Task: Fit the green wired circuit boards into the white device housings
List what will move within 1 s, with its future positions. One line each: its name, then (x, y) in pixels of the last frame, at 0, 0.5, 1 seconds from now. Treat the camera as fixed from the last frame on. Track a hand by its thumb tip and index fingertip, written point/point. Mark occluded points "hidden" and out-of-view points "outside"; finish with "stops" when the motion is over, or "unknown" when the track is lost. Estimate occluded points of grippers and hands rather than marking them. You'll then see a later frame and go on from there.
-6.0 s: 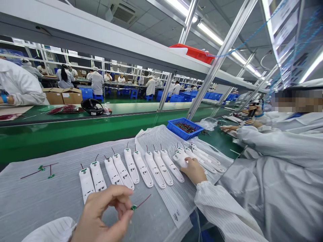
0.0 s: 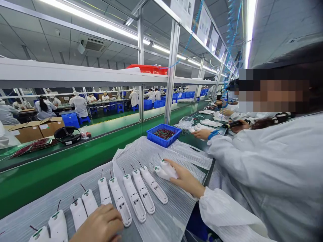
white device housing: (164, 174) (174, 178) (176, 186)
white device housing: (170, 169) (185, 168) (180, 160)
left hand: (119, 231)/(123, 234) (155, 178)/(159, 174) (157, 176)/(161, 174)
right hand: (174, 178)/(164, 159) (186, 173)/(177, 157) (182, 164)/(174, 153)

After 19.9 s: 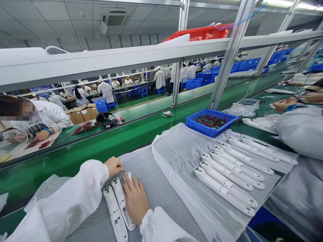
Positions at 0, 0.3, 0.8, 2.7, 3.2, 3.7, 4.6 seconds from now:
white device housing: (130, 183) (130, 183) (129, 184) (180, 162) (245, 160) (251, 158) (247, 159)
right hand: (127, 191)/(123, 186) (129, 191)/(123, 183) (130, 191)/(123, 182) (184, 169)/(170, 158) (250, 154)/(236, 150) (246, 156)/(235, 153) (114, 196)/(116, 186)

